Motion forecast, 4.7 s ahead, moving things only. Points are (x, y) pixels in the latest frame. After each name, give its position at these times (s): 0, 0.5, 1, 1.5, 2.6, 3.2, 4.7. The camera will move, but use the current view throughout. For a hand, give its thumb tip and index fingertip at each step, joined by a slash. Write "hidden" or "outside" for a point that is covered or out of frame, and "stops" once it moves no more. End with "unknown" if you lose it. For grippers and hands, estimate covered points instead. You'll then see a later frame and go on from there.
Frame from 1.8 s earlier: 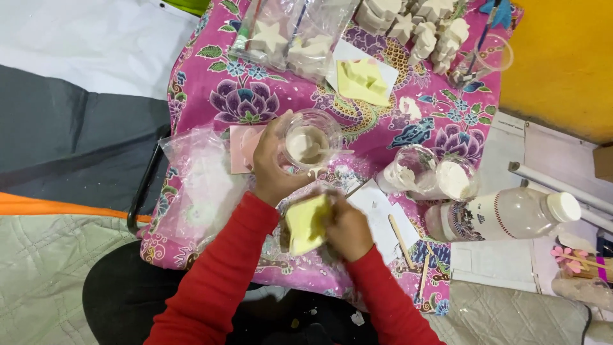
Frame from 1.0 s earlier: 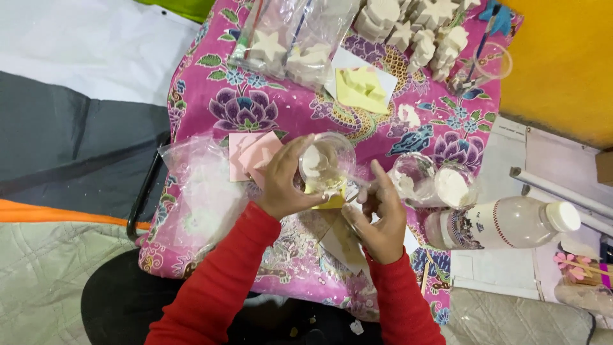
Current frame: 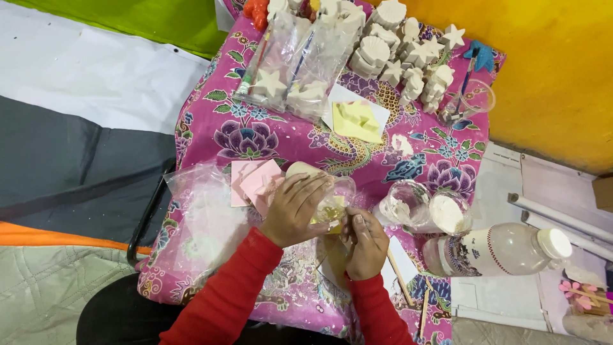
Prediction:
clear plastic cup of liquid plaster: (321, 190) (321, 195) (311, 180) (303, 172) (309, 210) (311, 209) (295, 193)
clear plastic spoon: (343, 208) (341, 206) (356, 208) (356, 227) (351, 235) (334, 227) (337, 241)
left hand: (337, 217)/(330, 183) (333, 212)/(320, 173) (320, 204)/(296, 159) (316, 195)/(284, 153) (322, 233)/(295, 193) (326, 238)/(319, 203) (311, 218)/(276, 176)
right hand: (358, 217)/(349, 209) (371, 220)/(363, 212) (398, 231)/(391, 224) (391, 252)/(383, 244) (382, 269)/(372, 259) (357, 237)/(349, 231) (352, 256)/(348, 249)

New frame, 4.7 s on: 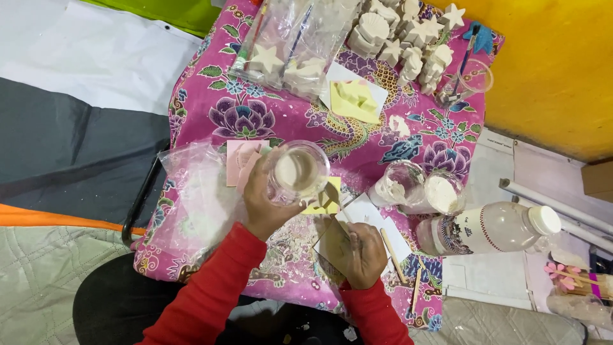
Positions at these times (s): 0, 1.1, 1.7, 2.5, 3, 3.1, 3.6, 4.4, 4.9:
clear plastic spoon: (337, 218) (327, 202) (334, 198) (348, 205) (352, 201) (361, 200) (326, 203) (348, 195) (350, 204)
left hand: (311, 195)/(276, 152) (323, 210)/(312, 175) (318, 197)/(300, 166) (305, 190)/(275, 153) (308, 191)/(276, 152) (307, 191)/(276, 152) (324, 210)/(316, 177) (322, 194)/(292, 158) (305, 190)/(275, 152)
right hand: (352, 232)/(348, 225) (345, 212)/(337, 204) (369, 212)/(361, 205) (369, 228)/(363, 219) (385, 223)/(379, 215) (395, 226)/(390, 220) (340, 214)/(331, 206) (385, 216)/(377, 211) (376, 227)/(368, 219)

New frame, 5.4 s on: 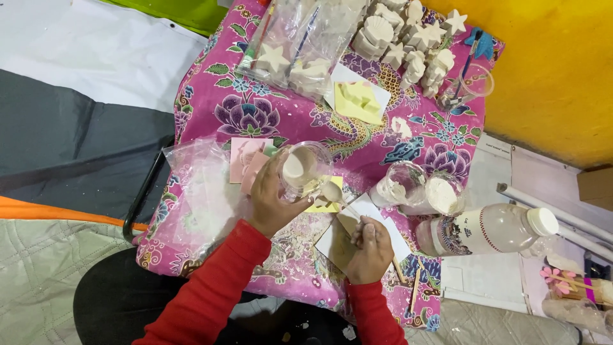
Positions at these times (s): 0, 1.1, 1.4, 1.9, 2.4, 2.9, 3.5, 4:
clear plastic cup of liquid plaster: (304, 167) (318, 175) (314, 177) (302, 163) (302, 163) (307, 167) (315, 172) (314, 173)
clear plastic spoon: (347, 206) (336, 198) (339, 198) (362, 203) (340, 206) (368, 202) (333, 195) (338, 194)
left hand: (311, 194)/(282, 152) (336, 208)/(334, 182) (327, 197)/(316, 166) (309, 187)/(279, 150) (307, 187)/(279, 151) (315, 192)/(291, 155) (331, 209)/(331, 180) (329, 193)/(317, 163)
right hand: (371, 226)/(364, 218) (357, 209)/(350, 202) (373, 212)/(364, 206) (394, 227)/(390, 222) (355, 235)/(348, 228) (403, 231)/(397, 226) (347, 203)/(339, 200) (367, 209)/(359, 204)

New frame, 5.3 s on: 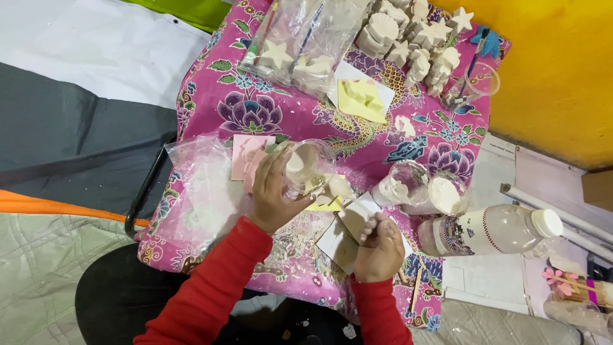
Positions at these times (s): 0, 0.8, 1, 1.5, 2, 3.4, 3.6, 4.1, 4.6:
clear plastic cup of liquid plaster: (306, 166) (318, 170) (320, 171) (306, 166) (299, 160) (317, 180) (319, 182) (312, 172) (313, 171)
clear plastic spoon: (355, 200) (335, 195) (338, 195) (364, 196) (352, 204) (319, 198) (320, 199) (331, 190) (336, 192)
left hand: (313, 192)/(287, 152) (331, 213)/(333, 184) (334, 212)/(334, 184) (322, 189)/(293, 153) (310, 184)/(274, 149) (329, 205)/(310, 178) (330, 205)/(315, 177) (331, 206)/(326, 186) (331, 213)/(328, 190)
right hand: (386, 221)/(379, 215) (350, 206)/(341, 202) (358, 208)/(351, 203) (401, 222)/(394, 218) (378, 227)/(372, 219) (327, 211)/(319, 209) (333, 209)/(324, 206) (343, 200)/(336, 194) (357, 204)/(348, 198)

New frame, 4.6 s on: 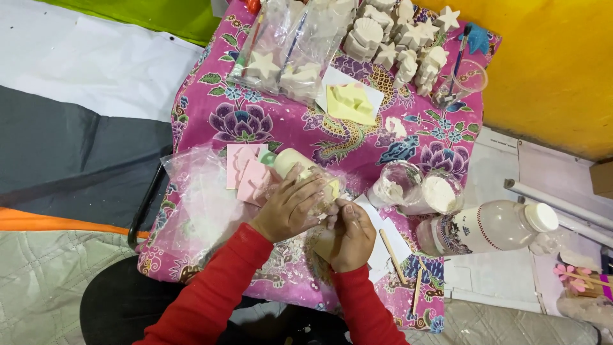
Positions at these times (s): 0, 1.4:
clear plastic cup of liquid plaster: (304, 176) (283, 168)
clear plastic spoon: (329, 196) (337, 209)
left hand: (323, 216)/(319, 194) (298, 190)/(263, 160)
right hand: (350, 206)/(341, 201) (349, 235)/(346, 227)

